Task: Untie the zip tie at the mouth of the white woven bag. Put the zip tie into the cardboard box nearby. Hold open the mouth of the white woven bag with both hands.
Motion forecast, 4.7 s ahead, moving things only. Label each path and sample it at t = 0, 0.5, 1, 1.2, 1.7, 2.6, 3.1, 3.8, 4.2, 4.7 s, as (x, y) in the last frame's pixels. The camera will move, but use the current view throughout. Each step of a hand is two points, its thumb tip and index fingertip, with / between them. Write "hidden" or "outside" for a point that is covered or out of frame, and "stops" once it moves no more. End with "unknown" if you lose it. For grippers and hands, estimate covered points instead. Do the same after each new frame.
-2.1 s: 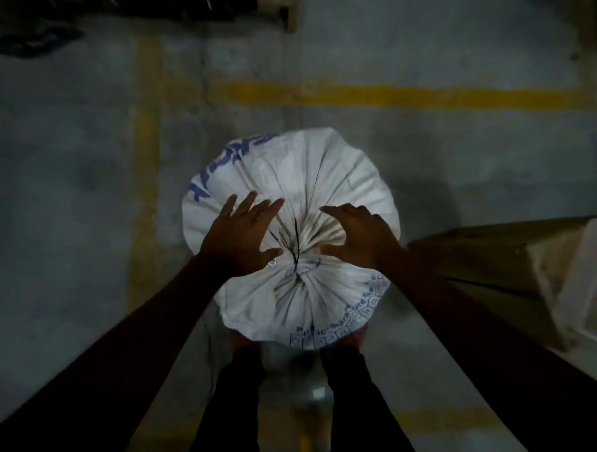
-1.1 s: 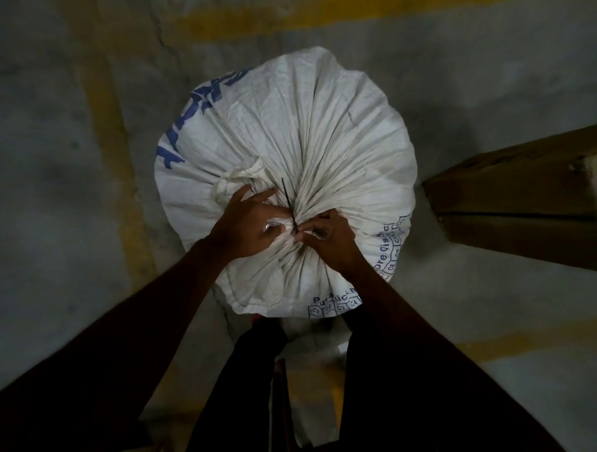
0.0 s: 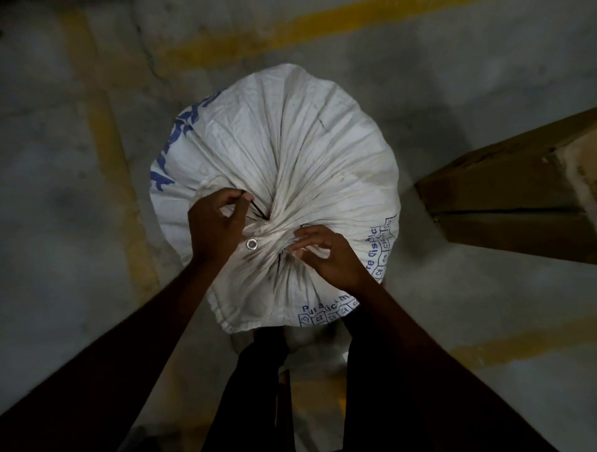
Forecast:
black zip tie: (258, 210) (240, 190) (219, 171) (235, 146) (448, 152) outside outside hidden hidden hidden
left hand: (244, 192)/(247, 198) (218, 167)/(222, 169) (166, 125)/(174, 129) (180, 113)/(187, 117) (392, 122)/(389, 123) outside outside (551, 172)/(555, 109) (348, 163)/(328, 97) (211, 233)/(171, 194)
right hand: (296, 251)/(294, 247) (254, 209)/(256, 202) (233, 173)/(225, 174) (260, 156)/(252, 154) (476, 126)/(484, 116) outside outside outside (421, 164)/(433, 98) (264, 214)/(233, 158)

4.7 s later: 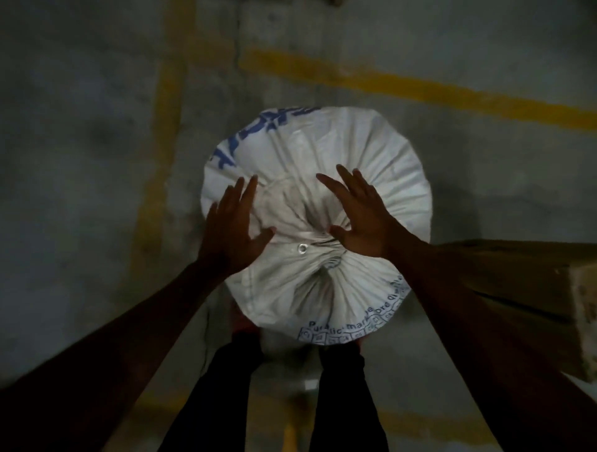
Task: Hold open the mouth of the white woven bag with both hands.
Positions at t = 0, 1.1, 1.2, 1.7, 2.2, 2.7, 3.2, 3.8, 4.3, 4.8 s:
white woven bag with blue print: (315, 224) (315, 214) (313, 213) (311, 211) (310, 214) (308, 216) (309, 216) (315, 217) (315, 216) (320, 224)
left hand: (277, 227)/(252, 180) (215, 261)/(190, 232) (214, 263)/(190, 234) (219, 269)/(195, 236) (237, 266)/(214, 233) (252, 251)/(225, 218) (281, 259)/(254, 218) (303, 249)/(271, 206) (316, 260)/(290, 215) (335, 267)/(314, 220)
right hand: (329, 228)/(324, 173) (237, 247)/(251, 247) (232, 251)/(245, 252) (282, 291)/(263, 266) (302, 307)/(274, 289) (304, 306)/(276, 270) (322, 274)/(315, 272) (358, 279)/(388, 276) (362, 273)/(346, 251) (374, 303)/(391, 285)

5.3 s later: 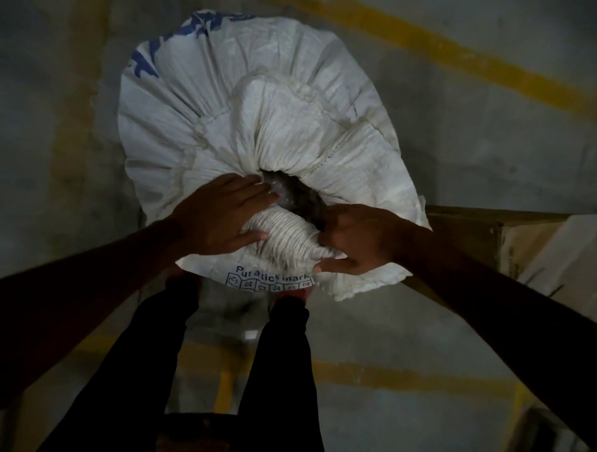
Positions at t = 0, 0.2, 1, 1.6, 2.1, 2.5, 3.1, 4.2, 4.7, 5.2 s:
white woven bag with blue print: (271, 158) (266, 158) (268, 171) (267, 174) (269, 156) (267, 154) (280, 138) (264, 149) (264, 142) (261, 149)
left hand: (267, 231)/(272, 189) (269, 230)/(266, 190) (265, 276)/(257, 248) (263, 239)/(245, 180) (258, 196)/(237, 177) (275, 154)/(267, 109) (263, 77)/(267, 44) outside (244, 76)/(195, 68) (208, 78)/(212, 101)
right hand: (312, 265)/(339, 248) (325, 267)/(332, 244) (316, 289)/(317, 252) (320, 231)/(341, 188) (334, 201)/(355, 164) (342, 180)/(361, 145) (350, 101)/(362, 56) outside/(325, 12) (343, 84)/(363, 91) (369, 109)/(340, 114)

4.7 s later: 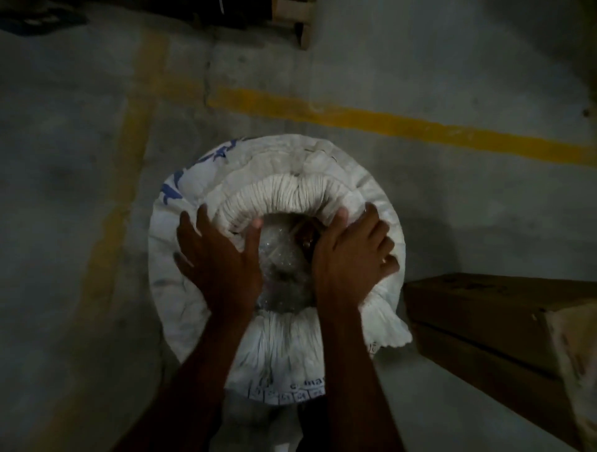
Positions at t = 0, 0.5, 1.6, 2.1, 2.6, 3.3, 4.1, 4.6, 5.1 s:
white woven bag with blue print: (278, 266) (276, 271) (276, 267) (275, 279) (274, 283) (275, 281) (281, 234) (272, 266) (272, 284)
left hand: (255, 220)/(212, 214) (224, 225)/(228, 239) (208, 297)/(214, 311) (201, 332)/(195, 327) (214, 328)/(190, 318) (251, 201)/(240, 177) (236, 122)/(230, 84) (249, 276)/(250, 245) (229, 376)/(232, 379)
right hand: (345, 213)/(364, 211) (374, 229)/(347, 231) (373, 304)/(354, 298) (396, 348)/(355, 327) (388, 341)/(368, 324) (331, 212)/(332, 188) (353, 133)/(354, 98) (312, 248)/(318, 205) (297, 378)/(301, 385)

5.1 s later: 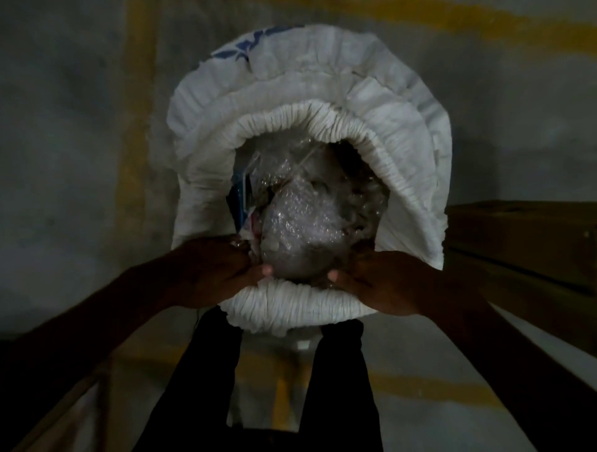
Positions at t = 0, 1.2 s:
left hand: (268, 262)/(267, 274) (276, 271)/(271, 222)
right hand: (332, 271)/(332, 282) (329, 270)/(342, 226)

